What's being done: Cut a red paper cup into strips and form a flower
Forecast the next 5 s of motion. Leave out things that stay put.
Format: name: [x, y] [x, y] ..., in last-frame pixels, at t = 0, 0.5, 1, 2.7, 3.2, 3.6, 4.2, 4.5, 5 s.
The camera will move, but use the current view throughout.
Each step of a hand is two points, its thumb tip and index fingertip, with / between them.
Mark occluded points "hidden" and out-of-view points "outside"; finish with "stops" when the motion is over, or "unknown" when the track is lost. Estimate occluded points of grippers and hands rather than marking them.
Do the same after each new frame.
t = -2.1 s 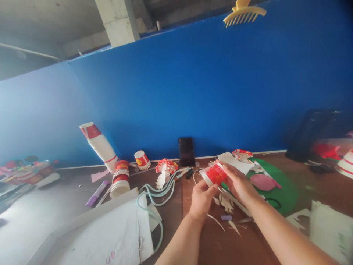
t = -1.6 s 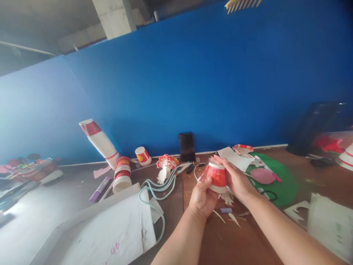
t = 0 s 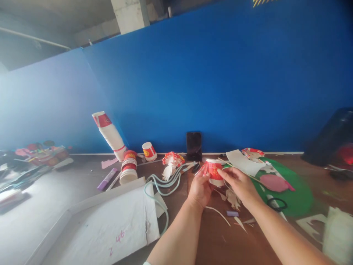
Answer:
red paper cup: [213, 172] [213, 172] [214, 172] [219, 173] [215, 173] [196, 166] [194, 166] [202, 170] [208, 173]
curved white paper strip: [220, 213] [220, 213] [220, 213] [220, 213] [220, 213] [220, 213] [209, 190] hidden hidden
pink and white marker: [286, 182] [286, 182] [286, 182] [286, 182] [286, 182] [286, 182] [286, 182] [294, 179] [331, 186]
white glue tube: [281, 215] [281, 215] [281, 215] [281, 215] [281, 215] [281, 215] [281, 215] [281, 206] [280, 205]
left hand: [212, 174]/[211, 164] [210, 173]/[211, 165] [202, 167]/[206, 164] [221, 180]/[219, 170] [207, 168]/[211, 166] [190, 163]/[193, 160] [188, 164]/[190, 161] [196, 168]/[197, 163] [203, 170]/[203, 164]
right hand: [219, 170]/[221, 173] [219, 171]/[220, 172] [219, 170]/[218, 170] [225, 164]/[225, 165] [222, 166]/[220, 160] unknown

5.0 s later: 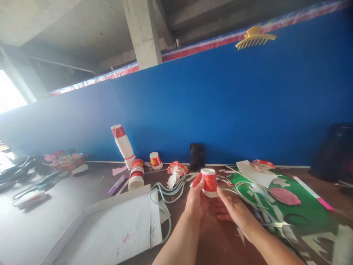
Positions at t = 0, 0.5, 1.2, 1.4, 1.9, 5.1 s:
red paper cup: [209, 182] [216, 186] [220, 188] [217, 190] [219, 190] [212, 186]
black-handled scissors: [282, 225] [282, 225] [282, 225] [282, 225] [282, 225] [251, 199]
left hand: [204, 178]/[205, 173] [211, 184]/[213, 178] [212, 182]/[217, 181] [212, 182]/[216, 180] [217, 186]/[219, 183] [207, 184]/[209, 177]
right hand: [217, 190]/[213, 197] [222, 188]/[219, 181] [227, 183]/[224, 181] [224, 184]/[220, 180] [227, 184]/[222, 182] [236, 194]/[237, 187]

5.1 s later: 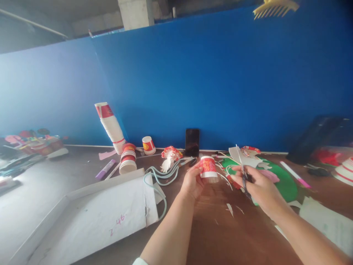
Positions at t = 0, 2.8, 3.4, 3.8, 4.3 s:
red paper cup: [208, 169] [215, 179] [214, 185] [212, 179] [221, 176]
black-handled scissors: [244, 179] [231, 176] [227, 182] [229, 180] [231, 178]
left hand: [204, 167]/[206, 160] [209, 169]/[205, 159] [209, 174]/[212, 171] [219, 177]/[210, 163] [225, 180]/[215, 162]
right hand: [232, 175]/[232, 169] [223, 172]/[222, 170] [219, 177]/[220, 178] [220, 174]/[223, 173] [222, 170]/[221, 170]

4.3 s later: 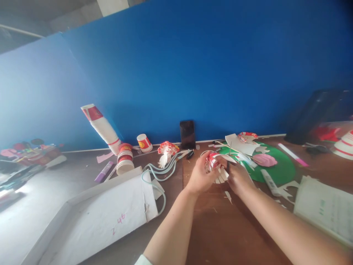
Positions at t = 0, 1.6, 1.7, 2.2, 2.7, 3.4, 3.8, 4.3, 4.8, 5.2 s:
red paper cup: [216, 166] [196, 161] [197, 161] [203, 166] [206, 162] [205, 163] [205, 162] [204, 164] [202, 159] [203, 166]
black-handled scissors: [228, 166] [226, 175] [227, 177] [223, 174] [223, 173] [224, 170] stops
left hand: [221, 169]/[210, 152] [188, 156]/[187, 156] [188, 156]/[187, 156] [196, 158]/[195, 158] [198, 157]/[197, 158] [198, 155]/[197, 156] [197, 155]/[197, 156] [200, 157]/[198, 158] [197, 157]/[197, 159] [199, 160]/[200, 161]
right hand: [218, 159]/[217, 159] [224, 176]/[223, 174] [224, 177]/[223, 175] [222, 176]/[218, 170] [223, 173]/[219, 171] [226, 169]/[218, 163] [229, 168]/[220, 162] [229, 168]/[219, 161] [228, 169]/[220, 163] [228, 169]/[220, 165]

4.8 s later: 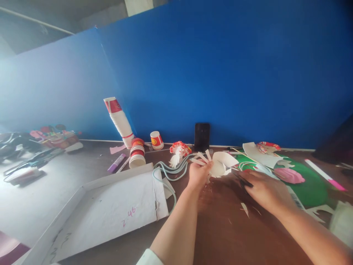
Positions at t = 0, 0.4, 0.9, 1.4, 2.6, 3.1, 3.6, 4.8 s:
red paper cup: [219, 164] [219, 171] [217, 170] [217, 173] [215, 172] [215, 174] [212, 174] [216, 175]
black-handled scissors: [243, 181] [243, 182] [242, 182] [244, 184] [241, 185] [240, 186] [240, 185] [246, 191]
left hand: [214, 162]/[213, 164] [216, 165]/[215, 166] [214, 165]/[213, 167] [213, 167]/[212, 165] [212, 167]/[212, 167] [212, 169]/[212, 169] [210, 168]/[210, 169] [213, 165]/[211, 154]
right hand: [246, 179]/[236, 172] [247, 179]/[237, 173] [249, 181]/[237, 175] [245, 181]/[236, 177] [241, 183]/[234, 180] [241, 185]/[234, 182] [241, 186]/[234, 182] [258, 197]/[255, 193]

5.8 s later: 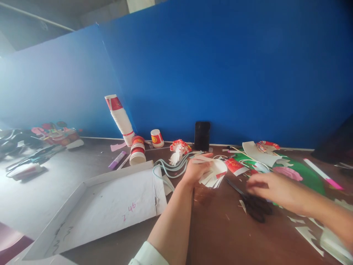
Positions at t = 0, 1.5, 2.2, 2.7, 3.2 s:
red paper cup: [214, 172] [220, 155] [222, 160] [219, 161] [217, 160]
left hand: [215, 163]/[212, 155] [215, 163]/[216, 166] [214, 159]/[215, 161] [216, 160]/[214, 159] [213, 161]/[213, 158]
right hand: [246, 180]/[248, 185] [220, 165]/[219, 165] [218, 164]/[214, 166] [218, 159]/[218, 164] unknown

